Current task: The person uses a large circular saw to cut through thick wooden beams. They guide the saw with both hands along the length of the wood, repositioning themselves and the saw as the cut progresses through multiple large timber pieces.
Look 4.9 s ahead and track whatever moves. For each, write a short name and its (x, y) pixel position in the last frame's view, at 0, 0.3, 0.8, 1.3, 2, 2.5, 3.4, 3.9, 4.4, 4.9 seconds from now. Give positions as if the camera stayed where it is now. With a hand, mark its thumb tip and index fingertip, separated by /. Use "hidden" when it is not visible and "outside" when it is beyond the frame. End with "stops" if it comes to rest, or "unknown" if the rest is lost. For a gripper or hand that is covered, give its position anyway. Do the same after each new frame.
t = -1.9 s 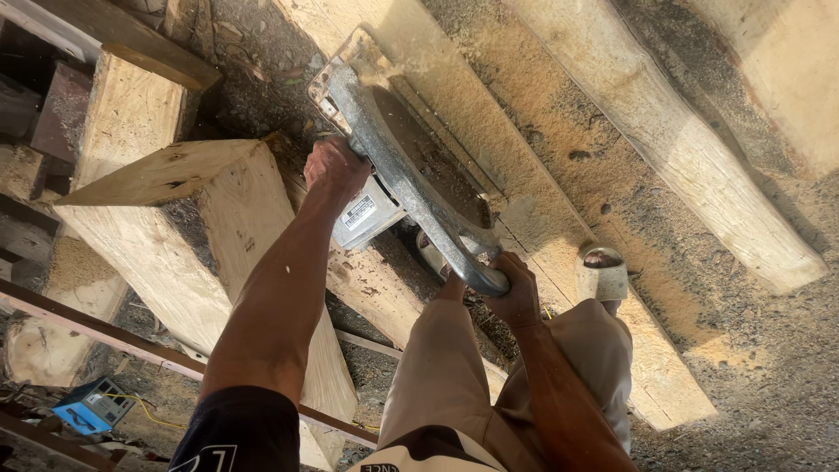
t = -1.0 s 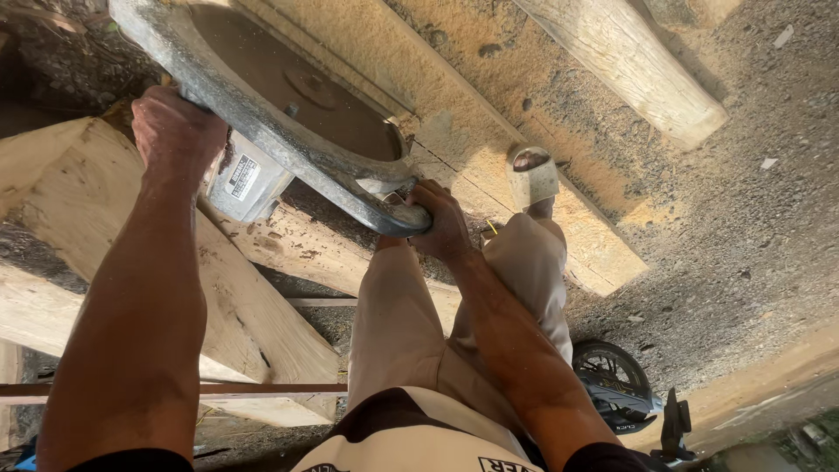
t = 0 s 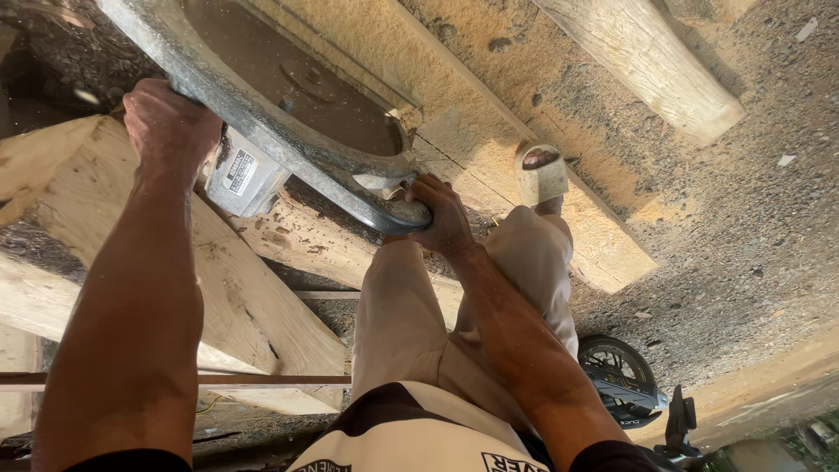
large gray circular saw: (269, 125) (269, 120) (263, 120) (260, 117) (261, 114) (264, 122) (251, 113) (254, 110) (254, 106) (243, 101)
left hand: (197, 102)/(199, 121) (202, 92)/(190, 107) (192, 97)/(198, 105) (194, 95)/(192, 104) (184, 93)/(184, 106) (194, 97)/(179, 107) (176, 68)/(162, 98) (169, 87)/(168, 91) (163, 81)/(166, 88) (158, 86)/(161, 91)
right hand: (399, 219)/(413, 201) (400, 216)/(410, 199) (396, 214)/(407, 200) (390, 211)/(402, 198) (389, 210)/(403, 194) (397, 216)/(404, 195) (392, 209)/(398, 191) (384, 213)/(396, 188) (379, 209)/(394, 188) (379, 206)/(389, 184)

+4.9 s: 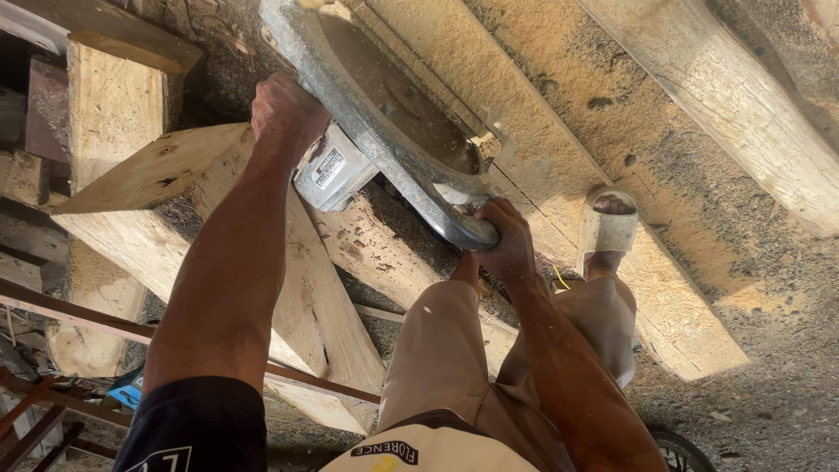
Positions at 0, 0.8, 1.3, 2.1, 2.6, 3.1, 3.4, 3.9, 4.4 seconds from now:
large gray circular saw: (370, 128) (367, 128) (362, 124) (353, 117) (347, 115) (343, 107) (340, 106) (333, 100) (330, 99)
left hand: (306, 108)/(306, 112) (305, 99)/(302, 104) (293, 96)/(287, 93) (282, 92)/(285, 95) (280, 83)/(280, 82) (271, 74)/(276, 77) (268, 73)/(267, 72) (263, 66)/(263, 70) (258, 62)/(255, 66)
right hand: (464, 239)/(479, 219) (461, 237)/(475, 217) (456, 232)/(471, 214) (449, 224)/(463, 207) (448, 222)/(459, 205) (442, 216)/(455, 201) (438, 212)/(452, 198) (436, 210)/(448, 193) (430, 204)/(445, 192)

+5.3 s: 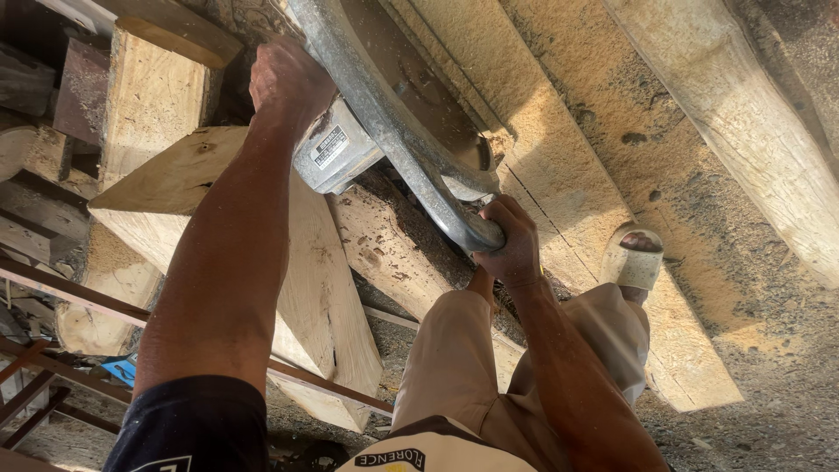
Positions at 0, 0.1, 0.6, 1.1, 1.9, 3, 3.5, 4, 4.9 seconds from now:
large gray circular saw: (380, 115) (378, 116) (370, 106) (367, 102) (357, 90) (363, 90) (427, 140) (358, 63) (321, 27)
left hand: (308, 69)/(306, 73) (311, 65)/(307, 73) (302, 59)/(294, 61) (293, 54)/(279, 49) (279, 33)/(263, 30) (290, 36)/(289, 48) unknown
right hand: (471, 230)/(484, 223) (472, 228)/(483, 222) (467, 222)/(478, 214) (466, 216)/(473, 210) (451, 210)/(464, 196) (454, 223)/(458, 205) (435, 210)/(443, 177) (458, 206)/(467, 184) (421, 172)/(430, 151)

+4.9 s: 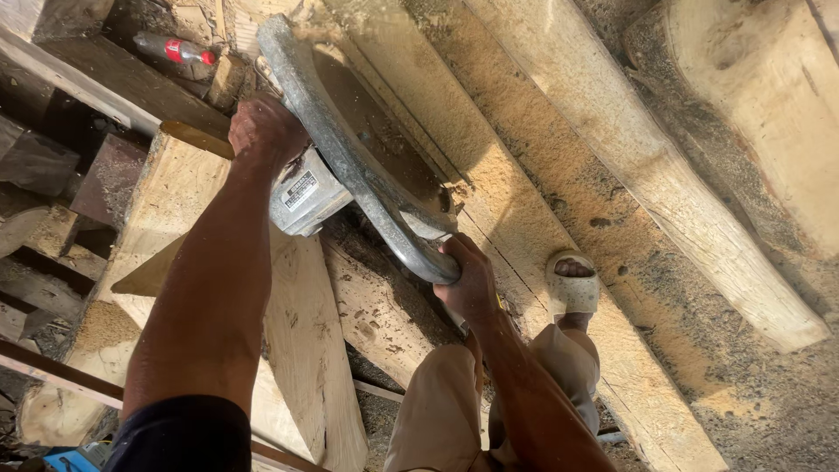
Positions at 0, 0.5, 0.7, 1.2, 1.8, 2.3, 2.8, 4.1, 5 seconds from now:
large gray circular saw: (349, 157) (342, 162) (339, 157) (333, 151) (328, 135) (296, 141) (293, 137) (287, 121) (270, 107)
left hand: (286, 112)/(276, 118) (278, 124)/(264, 123) (276, 117)/(266, 122) (272, 106)/(263, 113) (264, 98)/(220, 56) (371, 187)/(296, 165) (374, 183)/(294, 156) (369, 170)/(300, 147) (354, 158)/(280, 134)
right hand: (428, 270)/(437, 255) (429, 275)/(434, 259) (427, 275)/(432, 261) (426, 265)/(431, 256) (425, 249)/(419, 237) (413, 249)/(418, 222) (405, 250)/(413, 216) (396, 241)/(407, 212) (383, 213)/(397, 187)

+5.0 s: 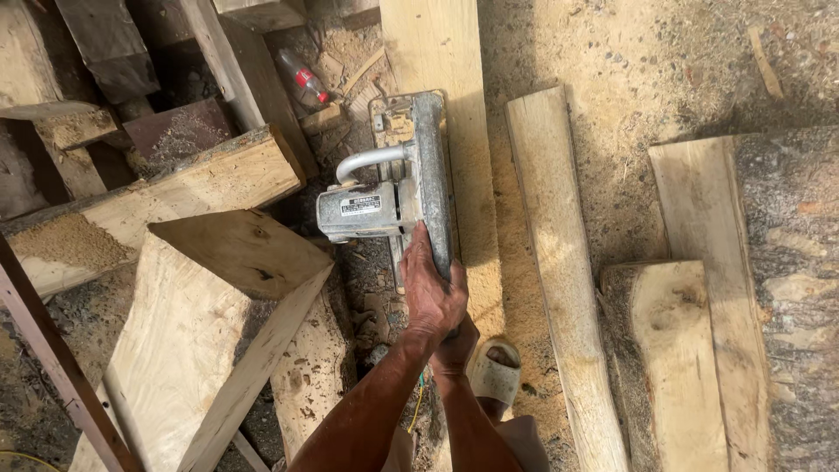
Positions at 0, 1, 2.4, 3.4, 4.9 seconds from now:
large gray circular saw: (406, 194) (406, 189) (403, 182) (401, 172) (404, 170)
left hand: (453, 265)/(413, 220) (451, 260)/(412, 215) (447, 250)/(409, 208) (447, 237)/(407, 194) (444, 224)/(407, 182)
right hand: (426, 303)/(442, 290) (421, 304)/(435, 299) (415, 304)/(429, 301) (414, 297)/(429, 290) (416, 286)/(438, 281)

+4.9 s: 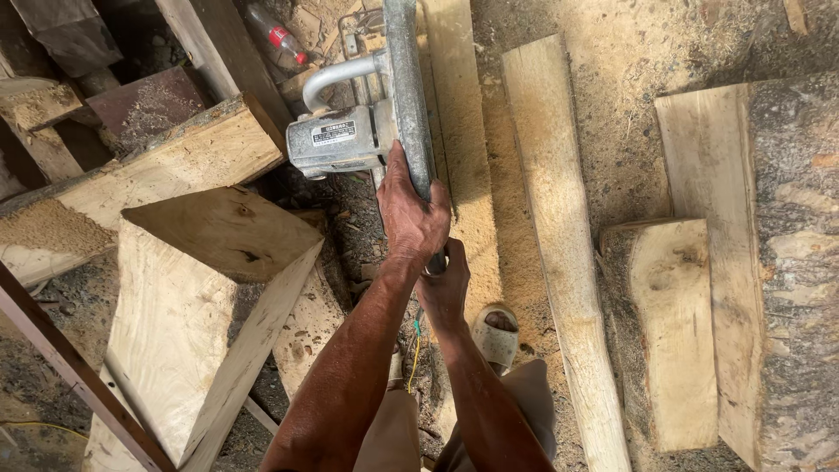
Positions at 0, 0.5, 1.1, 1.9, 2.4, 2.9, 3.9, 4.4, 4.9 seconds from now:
large gray circular saw: (387, 123) (385, 111) (389, 101) (381, 117) (379, 88) (389, 84) (400, 91) (377, 79) (378, 65)
left hand: (433, 183)/(391, 137) (434, 179)/(390, 131) (436, 174)/(393, 127) (447, 216)/(390, 168) (436, 209)/(391, 149) (442, 207)/(398, 144) (438, 202)/(391, 141) (438, 187)/(392, 128) (433, 179)/(390, 118)
right hand: (406, 249)/(430, 242) (406, 241)/(430, 235) (406, 230)/(428, 225) (414, 237)/(425, 209) (445, 216)/(431, 191) (421, 230)/(435, 207) (402, 230)/(412, 207) (409, 218)/(421, 195) (403, 214)/(413, 190)

